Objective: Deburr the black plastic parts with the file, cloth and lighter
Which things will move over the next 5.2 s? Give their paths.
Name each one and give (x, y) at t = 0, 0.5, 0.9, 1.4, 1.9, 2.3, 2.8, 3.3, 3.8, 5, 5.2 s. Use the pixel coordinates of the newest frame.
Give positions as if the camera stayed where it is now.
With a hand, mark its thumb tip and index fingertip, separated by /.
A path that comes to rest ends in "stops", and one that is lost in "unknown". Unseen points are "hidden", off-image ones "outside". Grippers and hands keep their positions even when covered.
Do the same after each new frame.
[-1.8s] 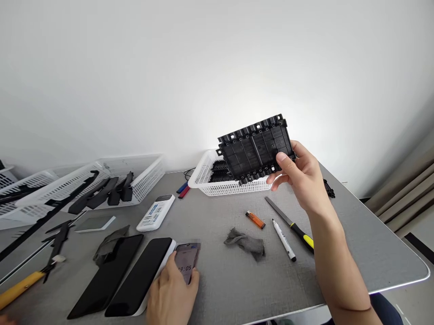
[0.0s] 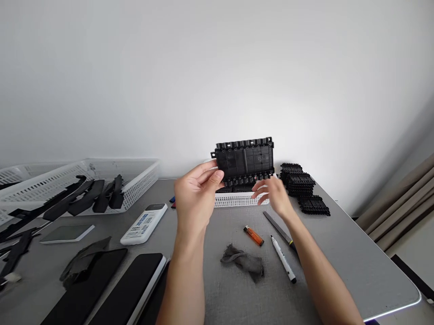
black ribbed plastic part: (245, 162) (243, 159) (243, 157) (263, 166) (271, 169) (267, 170) (268, 168) (280, 177) (286, 181) (265, 174) (265, 174)
orange lighter: (254, 236) (254, 236) (248, 222) (302, 169) (309, 171) (306, 170) (281, 193) (261, 201) (262, 201) (289, 183) (290, 183)
left hand: (227, 169)/(221, 161) (224, 169)/(219, 160) (223, 168)/(217, 159) (244, 170)/(239, 162) (255, 179)/(254, 173) (256, 180)/(256, 178) (256, 180)/(255, 181) (259, 188)/(264, 190) (258, 192)/(260, 203) (250, 184)/(250, 188) (250, 183)/(250, 187)
right hand: (267, 175)/(252, 183) (249, 235)/(251, 225) (241, 225)/(246, 226) (297, 163)/(291, 168) (296, 163)/(295, 172) (294, 164)/(289, 169) (271, 192)/(270, 208) (263, 186)/(264, 207) (266, 191)/(267, 205) (296, 179)/(295, 189) (298, 178)/(295, 189)

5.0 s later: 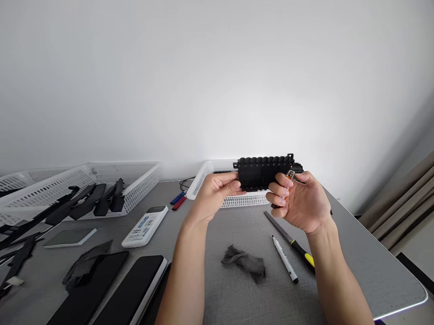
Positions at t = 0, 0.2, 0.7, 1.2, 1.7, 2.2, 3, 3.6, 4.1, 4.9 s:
black ribbed plastic part: (264, 172) (264, 172) (278, 173) (269, 168) (263, 161) (266, 191) (263, 179) (269, 172) (270, 174) (265, 174)
orange lighter: (288, 181) (289, 181) (269, 192) (297, 176) (296, 171) (293, 173) (305, 172) (268, 190) (269, 188) (271, 187)
left hand: (248, 182)/(249, 187) (248, 182)/(249, 186) (259, 185)/(265, 190) (256, 178)/(257, 175) (256, 178)/(251, 168) (262, 181)/(265, 182) (254, 181)/(251, 171) (257, 184)/(263, 174) (256, 185)/(262, 173) (253, 183)/(257, 170)
right hand: (296, 176)/(294, 187) (297, 175)/(295, 186) (276, 184)/(275, 196) (282, 174)/(287, 182) (282, 162)/(290, 179) (278, 167)/(276, 175) (299, 166)/(289, 175) (268, 179)/(269, 193) (271, 182)/(272, 193) unknown

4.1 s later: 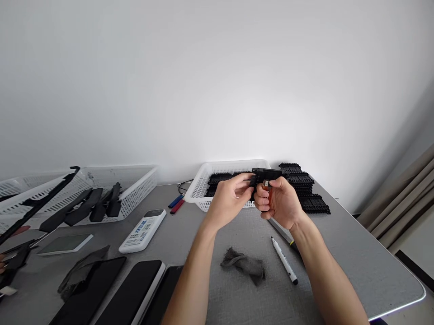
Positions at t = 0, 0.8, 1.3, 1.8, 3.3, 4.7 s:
black ribbed plastic part: (267, 176) (262, 176) (263, 176) (245, 166) (265, 180) (259, 178)
orange lighter: (266, 190) (268, 189) (269, 188) (281, 175) (253, 203) (263, 193)
left hand: (254, 188)/(259, 175) (251, 186)/(254, 173) (253, 186)/(256, 174) (242, 175)/(235, 168) (252, 183)/(245, 185) (243, 180)/(238, 186)

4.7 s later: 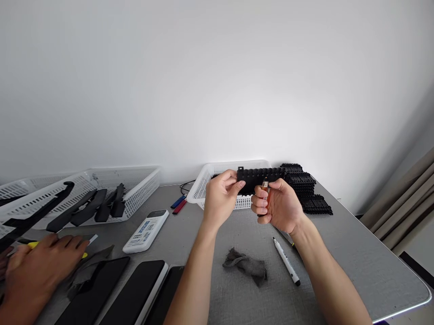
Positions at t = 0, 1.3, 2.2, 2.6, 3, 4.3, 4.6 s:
black ribbed plastic part: (260, 179) (263, 180) (259, 181) (262, 175) (263, 176) (252, 169) (255, 181)
orange lighter: (264, 193) (292, 177) (286, 177) (264, 193) (266, 190) (273, 193) (273, 184)
left hand: (245, 181)/(239, 186) (262, 191)/(259, 178) (252, 184)/(253, 185) (251, 188)/(247, 194) (253, 188)/(257, 189) (245, 173)/(242, 166) (248, 174)/(247, 172)
right hand: (268, 186)/(268, 196) (277, 170)/(282, 182) (281, 175)/(273, 186) (262, 183)/(261, 194) (266, 183)/(265, 191) (272, 170)/(266, 186) (265, 185)/(271, 184)

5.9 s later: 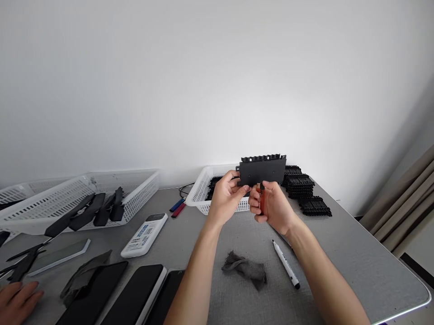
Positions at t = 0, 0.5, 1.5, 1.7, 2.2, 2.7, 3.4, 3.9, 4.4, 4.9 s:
black ribbed plastic part: (262, 171) (268, 175) (256, 169) (258, 169) (252, 167) (257, 174) (256, 175) (256, 176) (253, 176) (244, 169)
orange lighter: (262, 200) (260, 202) (271, 193) (272, 195) (281, 181) (290, 180) (289, 181) (289, 181) (286, 181) (278, 182)
left hand: (252, 185)/(246, 177) (252, 187)/(250, 180) (245, 178)/(239, 171) (246, 179)/(240, 172) (243, 177)/(237, 170) (247, 177)/(243, 176) (243, 176)/(243, 183) (244, 176)/(244, 178) (245, 178)/(237, 168) (235, 174)/(226, 167)
right hand: (260, 183)/(259, 197) (258, 193)/(258, 201) (270, 182)/(270, 192) (270, 184)/(270, 192) (266, 182)/(277, 188) (269, 177)/(287, 188) (271, 178)/(281, 188) (271, 176)/(285, 188) (273, 175)/(281, 188) (272, 187)/(278, 192)

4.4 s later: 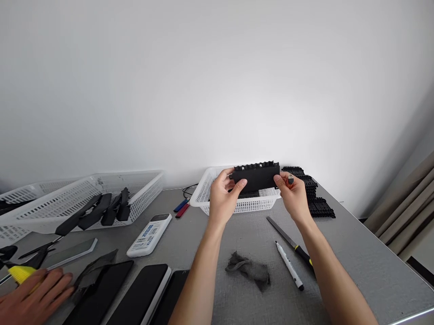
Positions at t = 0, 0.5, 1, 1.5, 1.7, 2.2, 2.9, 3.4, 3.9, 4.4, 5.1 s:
black ribbed plastic part: (256, 177) (246, 170) (247, 172) (251, 177) (262, 188) (261, 187) (252, 185) (249, 184) (249, 185) (248, 181) (250, 184)
orange lighter: (289, 182) (280, 183) (256, 242) (258, 245) stops
metal file with yellow-black handle: (296, 246) (296, 246) (296, 246) (296, 246) (296, 246) (296, 246) (297, 248) (332, 241) (286, 184) (260, 188) (261, 188)
left hand: (247, 179)/(239, 169) (238, 175)/(228, 168) (237, 176)/(230, 168) (239, 179)/(236, 171) (245, 186)/(253, 183) (246, 185)/(244, 172) (245, 186)/(241, 179) (243, 185)/(237, 180) (242, 183)/(235, 179) (241, 180)/(234, 181) (244, 182)/(237, 178)
right hand: (275, 176)/(284, 189) (275, 188)/(280, 193) (263, 257)/(253, 234) (267, 237)/(261, 223) (294, 202)/(281, 192) (282, 197)/(283, 184) (300, 253)/(299, 241) (331, 253)/(330, 246) (287, 190)/(287, 201) (259, 186)/(278, 198) (261, 185)/(283, 196)

